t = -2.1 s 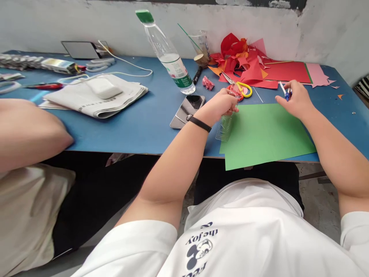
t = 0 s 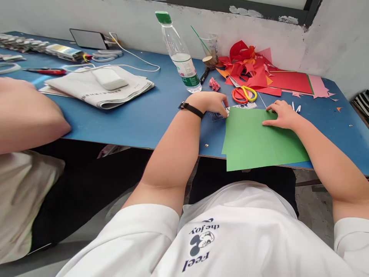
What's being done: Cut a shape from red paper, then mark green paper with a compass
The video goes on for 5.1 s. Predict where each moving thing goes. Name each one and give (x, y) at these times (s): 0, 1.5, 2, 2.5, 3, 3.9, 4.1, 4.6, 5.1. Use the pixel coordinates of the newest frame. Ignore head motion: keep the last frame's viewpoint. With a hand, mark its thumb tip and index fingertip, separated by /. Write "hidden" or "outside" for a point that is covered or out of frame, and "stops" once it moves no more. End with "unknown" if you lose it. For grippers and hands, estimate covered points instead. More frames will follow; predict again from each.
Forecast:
stack of green paper sheets: (262, 138) (263, 128) (262, 128) (262, 127) (264, 128) (263, 130) (262, 132) (255, 147) (252, 153)
clear plastic stencil ruler: (234, 109) (216, 108) (215, 106) (212, 108) (217, 104) (226, 98) stops
left hand: (224, 117)/(227, 109) (221, 109)/(224, 107) (220, 106)/(219, 102) (222, 108)/(221, 103) unknown
right hand: (262, 124)/(266, 113) (229, 160)/(224, 139) (238, 153)/(221, 137) (244, 154)/(224, 137) (242, 155)/(225, 139) (286, 158)/(293, 123) (287, 156)/(292, 126) (285, 166)/(290, 136) (293, 165)/(293, 143)

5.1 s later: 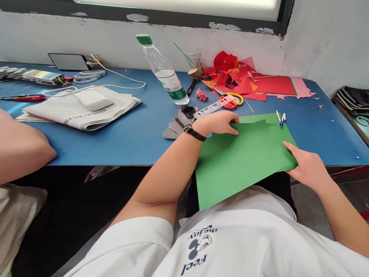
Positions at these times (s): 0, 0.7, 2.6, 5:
stack of green paper sheets: (243, 158) (242, 142) (234, 117) (239, 135)
left hand: (238, 134)/(236, 127) (230, 120)/(223, 116) (214, 96)/(206, 97) (224, 121)/(222, 115)
right hand: (284, 164)/(282, 143) (285, 164)/(287, 148) (258, 168)/(255, 152) (241, 166)/(236, 162)

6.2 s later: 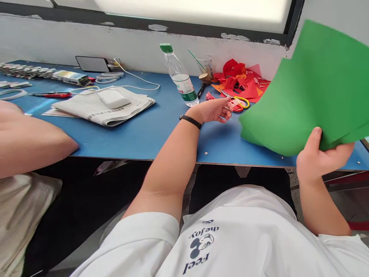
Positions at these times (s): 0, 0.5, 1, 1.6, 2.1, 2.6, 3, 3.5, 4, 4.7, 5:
stack of green paper sheets: (308, 96) (226, 126) (253, 112) (253, 88) (249, 94) (249, 98) (249, 100) (249, 102) (250, 102) (255, 100) (262, 103)
right hand: (307, 132)/(321, 125) (255, 139)/(245, 132) (258, 133)/(248, 128) (290, 85)/(291, 88) (278, 96)/(284, 86) (272, 100)/(276, 91) (274, 99)/(276, 90) (284, 97)/(281, 93) (284, 96)/(280, 94) (291, 91)/(288, 88) (293, 78)/(297, 61)

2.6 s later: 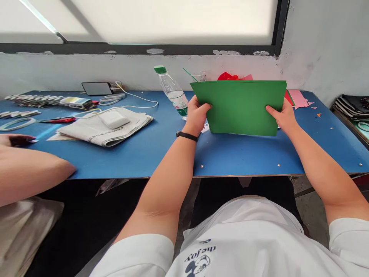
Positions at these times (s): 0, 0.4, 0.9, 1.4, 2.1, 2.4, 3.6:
stack of green paper sheets: (242, 108) (242, 110) (242, 111) (243, 112) (247, 109) (253, 112) (266, 114)
left hand: (213, 104)/(208, 99) (214, 105)/(211, 97) (213, 102)/(208, 95) (218, 108)/(212, 98) (219, 102)/(216, 96) (232, 108)/(230, 101) (217, 98)/(223, 100)
right hand: (264, 108)/(268, 98) (266, 107)/(268, 97) (275, 104)/(272, 100) (275, 103)/(272, 100) (282, 97)/(279, 95) (279, 87)/(281, 70) (221, 97)/(211, 98)

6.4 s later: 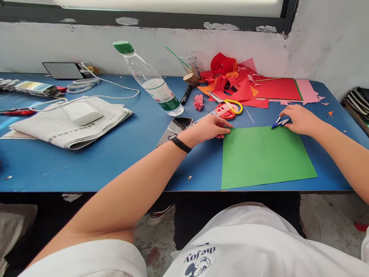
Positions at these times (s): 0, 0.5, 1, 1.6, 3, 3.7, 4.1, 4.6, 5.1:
blue and white compass: (280, 123) (281, 120) (289, 127) (274, 133) (251, 135) (251, 141) (252, 139) (232, 110) (237, 114)
left hand: (234, 135)/(234, 130) (231, 133)/(231, 130) (230, 130)/(230, 127) (229, 129)/(230, 127) (226, 129)/(229, 126) (229, 136)/(231, 130) (232, 158)/(236, 140) (227, 159)/(236, 139) (227, 161)/(234, 140)
right hand: (285, 125)/(279, 119) (287, 123)/(284, 124) (287, 130)/(291, 134) (268, 135)/(270, 137) (247, 145)/(247, 137) (250, 153)/(246, 142) (248, 151)/(247, 142) (232, 90)/(233, 109) (236, 102)/(241, 110)

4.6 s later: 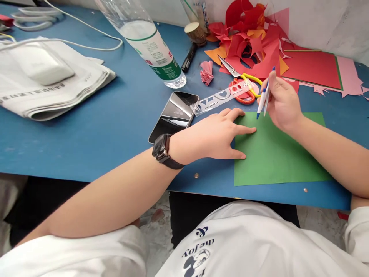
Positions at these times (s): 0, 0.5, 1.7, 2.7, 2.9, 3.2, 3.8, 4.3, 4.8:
blue and white compass: (265, 95) (266, 101) (256, 101) (256, 101) (256, 100) (257, 101) (256, 100) (257, 100) (253, 104)
right hand: (274, 64)/(261, 92) (268, 83)/(268, 95) (245, 103)/(251, 101) (246, 102)/(249, 100) (246, 102)/(249, 100) (247, 103)/(250, 101) (246, 101)/(248, 99) (246, 103)/(249, 101) (249, 105)/(251, 109)

